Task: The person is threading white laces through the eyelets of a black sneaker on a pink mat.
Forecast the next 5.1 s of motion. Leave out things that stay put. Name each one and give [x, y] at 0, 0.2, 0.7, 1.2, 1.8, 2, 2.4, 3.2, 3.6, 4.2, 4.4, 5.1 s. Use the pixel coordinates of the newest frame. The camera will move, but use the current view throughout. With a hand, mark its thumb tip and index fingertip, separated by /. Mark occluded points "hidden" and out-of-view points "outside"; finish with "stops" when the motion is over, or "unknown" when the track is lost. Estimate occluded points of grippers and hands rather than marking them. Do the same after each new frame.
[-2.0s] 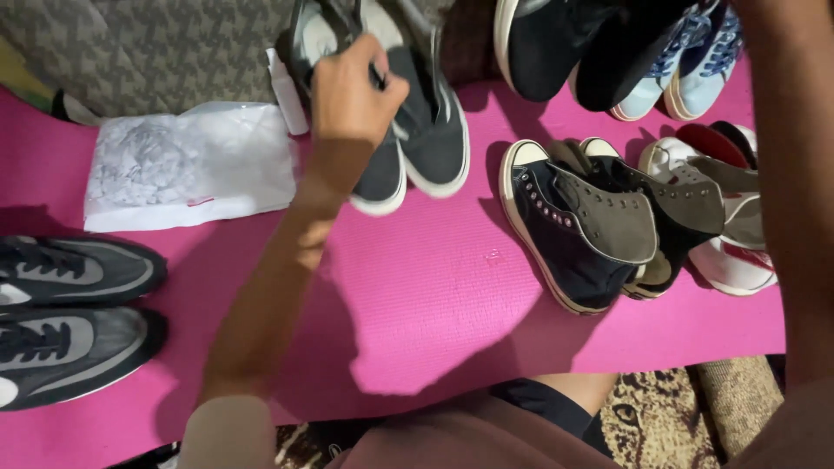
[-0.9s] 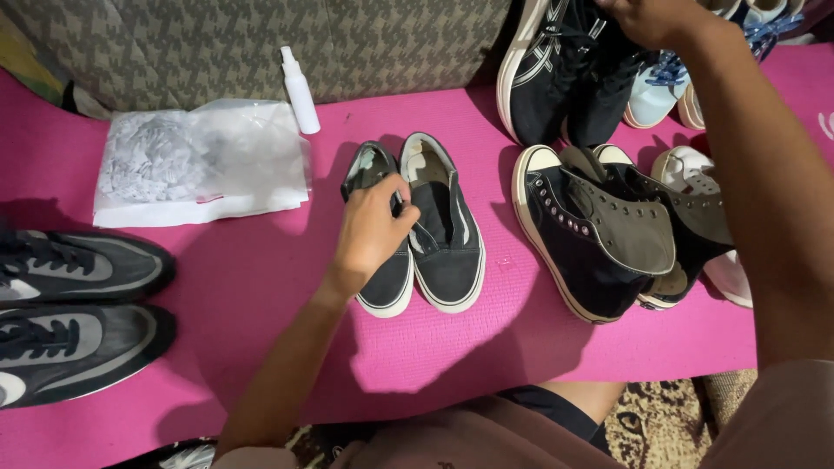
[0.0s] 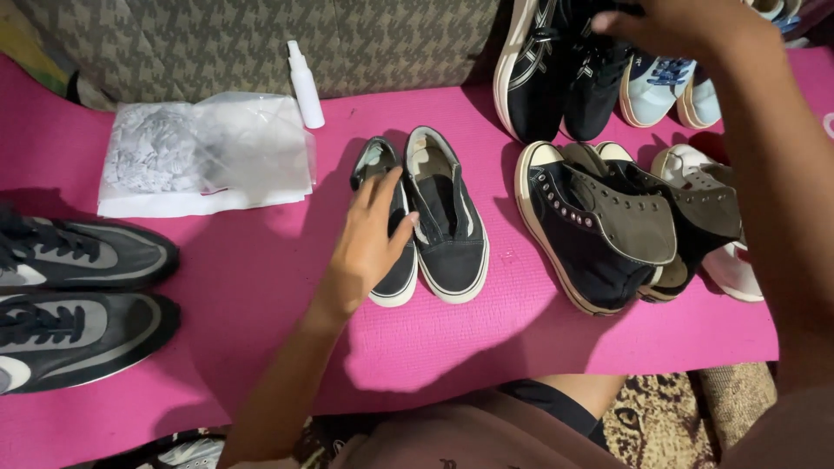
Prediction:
black low-top sneaker with white side stripe: [447, 215] [447, 215] [439, 208] [440, 216] [440, 216] [440, 216] [440, 216] [440, 216] [440, 216] [440, 216] [440, 216] [417, 243]
black low-top sneaker with white side stripe: [386, 219] [383, 218] [380, 212] [370, 201] [370, 201] [370, 201] [370, 201] [370, 201] [372, 206] [394, 136] [395, 133] [380, 135]
white shoelace: hidden hidden hidden hidden hidden hidden [434, 134] [526, 92] [549, 164] [463, 220] [466, 219] [450, 241]
left hand: [411, 212]/[398, 170] [406, 245]/[384, 200] [405, 276]/[375, 219] [427, 296]/[424, 258] [430, 303]/[429, 272] [429, 302]/[428, 270] [429, 301]/[427, 267] [428, 301]/[426, 263] [401, 276]/[359, 219] [377, 205]/[372, 144] [375, 198]/[374, 139] [385, 214]/[400, 197]
right hand: [606, 24]/[615, 11] [589, 122]/[581, 58] [437, 314]/[439, 227] [443, 167]/[440, 161] [430, 190]/[435, 179] [433, 194]/[434, 178] [436, 118]/[440, 112] [600, 47]/[609, 44] [598, 98]/[595, 69] [476, 231]/[468, 199] [481, 223]/[471, 190] [452, 250]/[440, 217]

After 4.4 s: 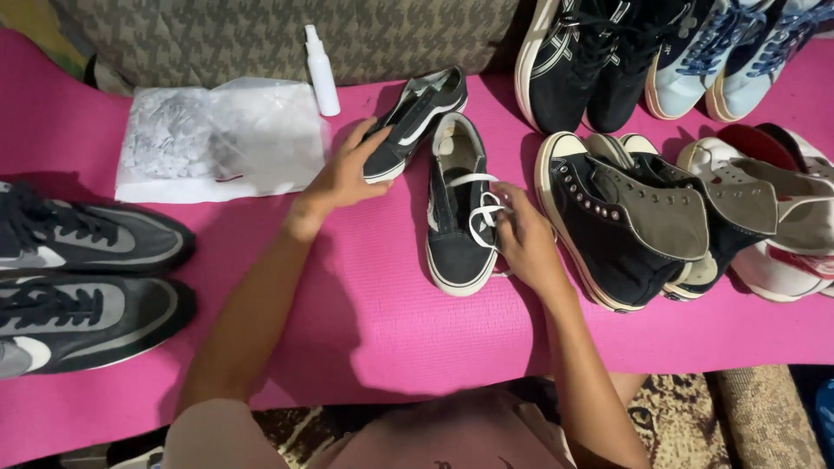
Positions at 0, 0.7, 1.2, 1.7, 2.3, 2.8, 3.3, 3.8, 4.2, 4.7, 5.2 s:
black low-top sneaker with white side stripe: [459, 206] [434, 236] [364, 263] [402, 271] [404, 275] [404, 275] [406, 275] [424, 247] [420, 246] [415, 240] [415, 240]
white shoelace: [485, 212] [468, 234] [458, 224] [461, 185] [446, 194] [446, 194] [458, 164] [445, 181] [467, 159] [451, 156] [448, 187]
left hand: [391, 189]/[391, 129] [402, 205]/[418, 189] [300, 220]/[337, 232] [372, 239]/[388, 233] [363, 197]/[374, 201] [364, 182]/[372, 172] [376, 243]/[393, 230] [393, 224]/[404, 208] [387, 206]/[395, 196] [404, 188]/[403, 193] [382, 177]/[384, 199]
right hand: [500, 216]/[491, 183] [469, 244]/[457, 210] [481, 200]/[462, 191] [482, 168]/[469, 147] [432, 149]/[421, 83] [437, 130]/[450, 92] [421, 243]/[403, 226] [429, 217]/[413, 204] [409, 222]/[402, 206] [401, 194]/[412, 200] [461, 200]/[467, 211]

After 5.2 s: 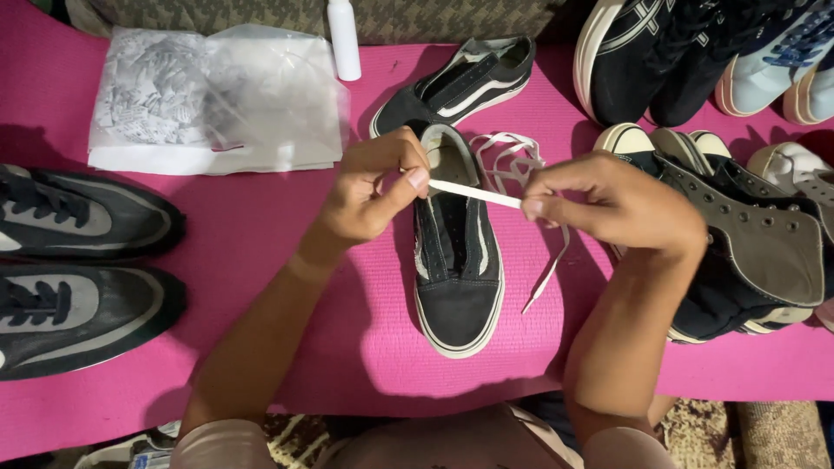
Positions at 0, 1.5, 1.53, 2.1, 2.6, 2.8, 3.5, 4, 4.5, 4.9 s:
black low-top sneaker with white side stripe: [456, 248] [456, 248] [456, 248] [459, 246] [460, 248] [461, 247] [459, 248] [455, 246] [457, 249] [447, 234]
white shoelace: [506, 189] [495, 261] [495, 263] [482, 287] [484, 291] [485, 291] [484, 291] [482, 287] [488, 270] [485, 245]
left hand: [431, 174]/[428, 200] [434, 286]/[434, 279] [436, 291]/[435, 284] [434, 291]/[426, 292] [429, 293]/[430, 293] [437, 283]/[433, 290] [444, 300]/[442, 178] [424, 236]/[429, 208] [426, 235]/[432, 211] [439, 196]/[439, 145]
right hand: [525, 210]/[530, 223] [462, 245]/[451, 240] [457, 245]/[448, 238] [450, 273]/[446, 269] [450, 276]/[448, 275] [447, 278]/[446, 278] [457, 266]/[453, 260] [446, 276]/[443, 266] [451, 239]/[445, 241] [450, 194]/[445, 191]

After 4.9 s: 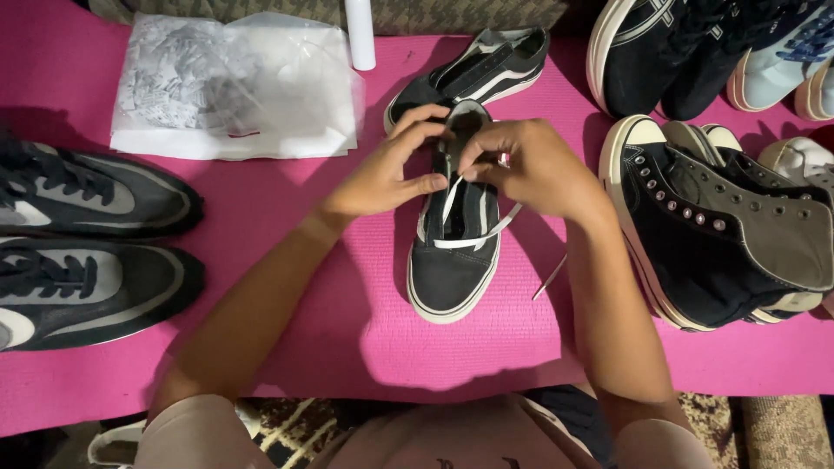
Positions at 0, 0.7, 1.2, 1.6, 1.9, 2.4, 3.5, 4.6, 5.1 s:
black low-top sneaker with white side stripe: [457, 219] [457, 217] [457, 206] [473, 225] stops
white shoelace: [495, 231] [503, 210] [503, 210] [511, 217] [519, 203] [524, 177] [525, 195] stops
left hand: [450, 182]/[451, 132] [461, 188]/[435, 130] [464, 183]/[437, 118] [466, 193]/[456, 146] [424, 150]/[433, 143] [445, 169]/[457, 160] [467, 249]/[475, 231] [463, 244]/[472, 235] [458, 255]/[467, 237]
right hand: [462, 179]/[457, 175] [457, 94]/[448, 98] [464, 86]/[451, 91] [423, 124]/[408, 119] [453, 86]/[436, 78] [483, 261]/[475, 249] [487, 271]/[487, 270] [467, 257]/[476, 258] [469, 257]/[475, 262]

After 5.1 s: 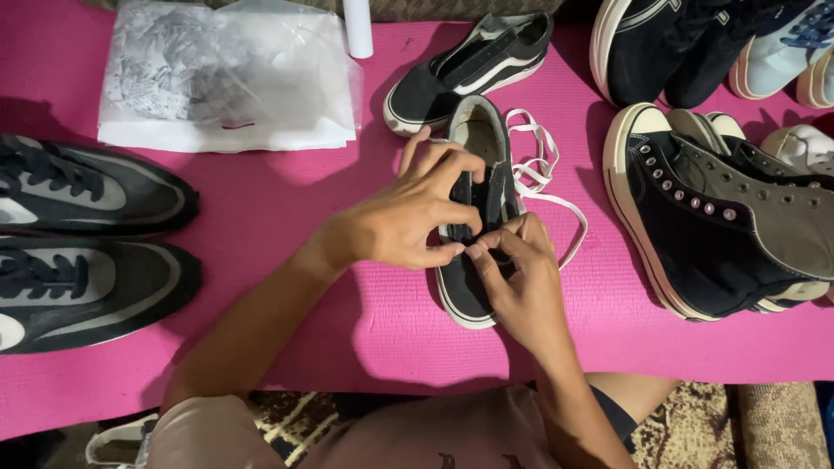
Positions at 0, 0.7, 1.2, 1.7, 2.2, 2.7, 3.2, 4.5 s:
white shoelace: [529, 185] [528, 186] [528, 182] [536, 188] [525, 220] [523, 225] [494, 259] [413, 246]
left hand: [461, 249]/[471, 229] [469, 247]/[461, 241] [471, 233]/[464, 232] [481, 250]/[496, 236] [486, 246]/[491, 243] [479, 276]/[477, 273] [460, 265]/[451, 268] [292, 245]/[303, 251]
right hand: [473, 250]/[479, 255] [473, 251]/[479, 251] [491, 252]/[497, 252] [495, 265]/[515, 272] [511, 260]/[524, 274] [509, 262]/[523, 278] [506, 261]/[518, 277] [545, 242]/[541, 262]

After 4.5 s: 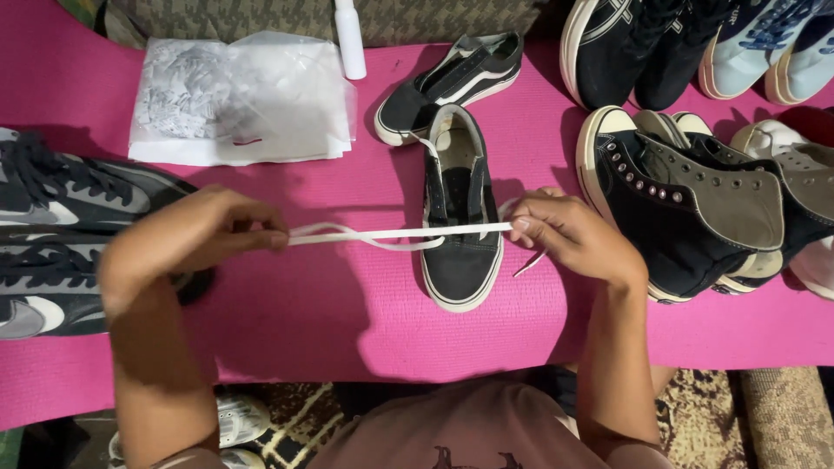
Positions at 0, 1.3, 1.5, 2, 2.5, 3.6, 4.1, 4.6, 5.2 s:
white shoelace: [397, 233] [381, 227] [381, 232] [385, 222] [380, 236] [381, 228] [470, 224] [465, 223] [457, 193]
left hand: [292, 236]/[302, 242] [270, 215]/[264, 226] [268, 224]/[258, 238] [284, 219]/[272, 232] [371, 246]/[353, 258] [269, 213]/[274, 190] [469, 235]/[468, 236] [449, 230]/[447, 233] [411, 211]/[408, 224]
right hand: [513, 224]/[513, 244] [530, 235]/[524, 250] [524, 236]/[514, 250] [543, 203]/[555, 240] [377, 254]/[368, 223] [518, 233]/[511, 252] [488, 236]/[478, 224] [503, 213]/[505, 221] [582, 166]/[575, 178]

